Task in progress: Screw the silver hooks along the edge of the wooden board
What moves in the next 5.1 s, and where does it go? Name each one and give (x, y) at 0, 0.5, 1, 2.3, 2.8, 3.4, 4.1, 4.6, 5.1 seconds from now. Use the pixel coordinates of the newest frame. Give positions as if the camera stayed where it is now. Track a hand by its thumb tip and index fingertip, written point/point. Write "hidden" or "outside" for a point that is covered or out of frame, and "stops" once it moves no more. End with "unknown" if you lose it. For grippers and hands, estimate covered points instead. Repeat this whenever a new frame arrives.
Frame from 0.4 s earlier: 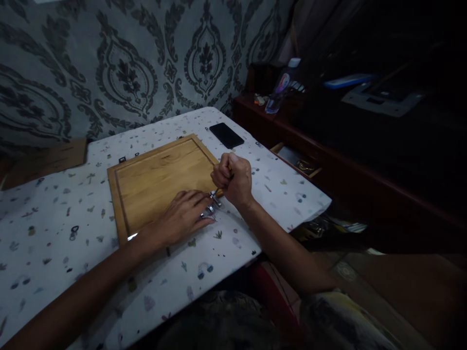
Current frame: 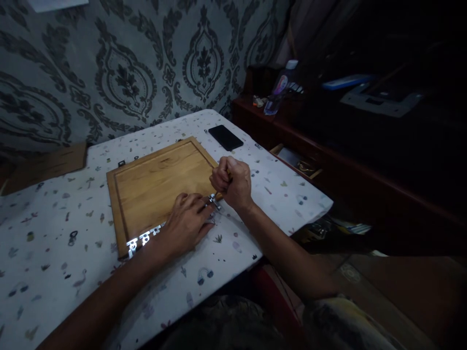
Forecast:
yellow and black screwdriver: (226, 180) (226, 179) (236, 177) (224, 177) (222, 177) (215, 180) stops
right hand: (229, 152)/(228, 179) (230, 152)/(227, 180) (241, 146)/(241, 174) (229, 144)/(230, 175) (231, 142)/(225, 173) (209, 167)/(216, 169) (210, 173)/(225, 166) stops

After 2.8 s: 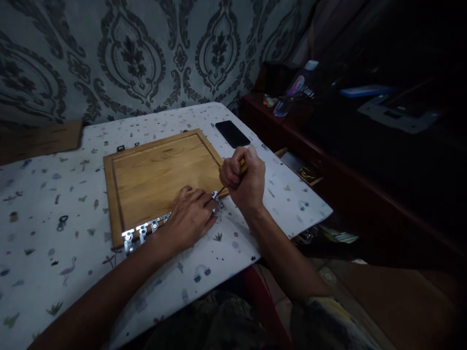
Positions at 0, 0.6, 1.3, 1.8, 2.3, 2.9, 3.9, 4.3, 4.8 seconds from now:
yellow and black screwdriver: (236, 174) (227, 177) stops
right hand: (254, 137)/(238, 170) (223, 162)/(229, 165) (225, 169)/(239, 163) (224, 171)/(238, 163) (225, 170)/(236, 163) (223, 169)/(235, 168) (220, 167)/(228, 166) (228, 164)/(234, 164) (226, 165)/(231, 165)

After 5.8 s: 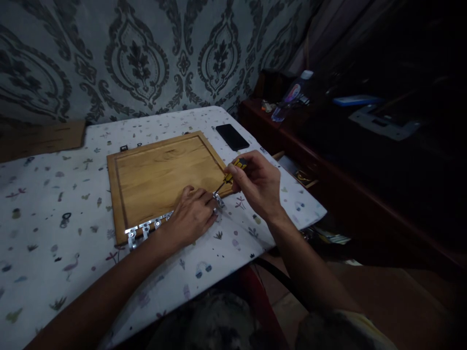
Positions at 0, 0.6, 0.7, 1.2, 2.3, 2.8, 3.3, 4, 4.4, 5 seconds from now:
yellow and black screwdriver: (228, 177) (229, 176) (228, 175) (227, 176) (226, 174) (226, 174) (225, 176) (226, 175) (238, 174) (237, 174)
right hand: (224, 166)/(233, 167) (225, 167)/(234, 164) (227, 168)/(231, 159) (225, 171)/(226, 161) (215, 176)/(225, 173) (216, 175)/(226, 181) (210, 176)/(229, 182) (213, 177)/(221, 180) (228, 168)/(233, 175) (230, 170)/(236, 178)

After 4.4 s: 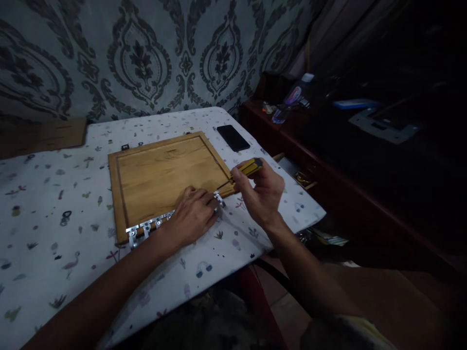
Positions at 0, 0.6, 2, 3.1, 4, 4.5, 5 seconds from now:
yellow and black screwdriver: (240, 174) (238, 175) (234, 174) (236, 178) (225, 180) stops
left hand: (218, 215)/(216, 210) (217, 214)/(217, 207) (217, 215)/(216, 208) (215, 215)/(215, 207) (218, 194)/(211, 199) (221, 193)/(214, 198) (219, 193)/(215, 198)
right hand: (230, 168)/(235, 175) (231, 170)/(238, 179) (225, 178)/(227, 173) (222, 182)/(223, 186) (218, 183)/(216, 185) (224, 200)/(222, 203) (241, 178)/(235, 163)

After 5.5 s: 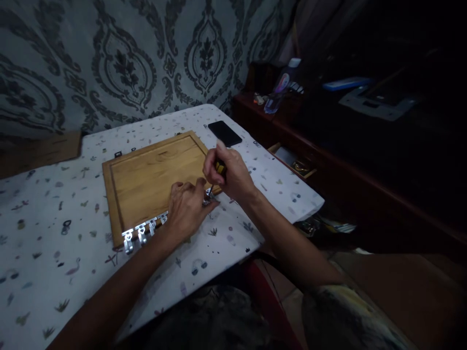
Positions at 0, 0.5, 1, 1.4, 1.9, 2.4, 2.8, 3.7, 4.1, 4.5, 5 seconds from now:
yellow and black screwdriver: (217, 174) (216, 173) (213, 174) (219, 169) (217, 169) (207, 167) (208, 170) (216, 170) stops
right hand: (219, 134)/(209, 172) (232, 133)/(216, 171) (206, 149)/(214, 173) (227, 117)/(230, 157) (227, 120)/(227, 160) (204, 130)/(201, 166) (198, 139)/(214, 167) (223, 125)/(223, 167) (225, 127)/(225, 167) (222, 129)/(223, 170) (214, 141)/(206, 157)

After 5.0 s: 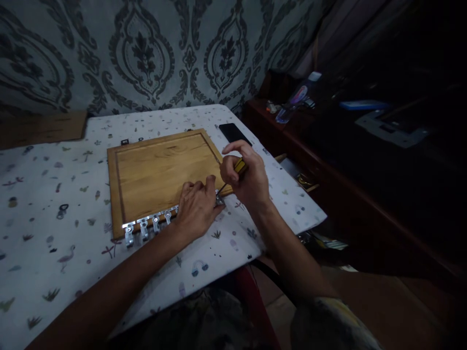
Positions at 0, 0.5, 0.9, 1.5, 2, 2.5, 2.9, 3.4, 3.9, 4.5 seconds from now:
yellow and black screwdriver: (234, 172) (232, 175) (237, 177) (255, 171) (226, 174) (208, 176) (209, 176) (202, 168) (211, 170) (212, 168)
left hand: (221, 204)/(215, 179) (221, 205)/(216, 181) (219, 203)/(215, 186) (219, 203)/(214, 180) (210, 188)/(209, 189) (214, 181)/(207, 188) (213, 182)/(207, 190) (210, 177)/(208, 180) (214, 182)/(211, 184) (213, 179)/(209, 177)
right hand: (242, 141)/(227, 158) (242, 138)/(242, 174) (261, 142)/(238, 176) (282, 136)/(257, 159) (209, 181)/(196, 180) (221, 199)/(220, 204) (219, 199)/(220, 209) stops

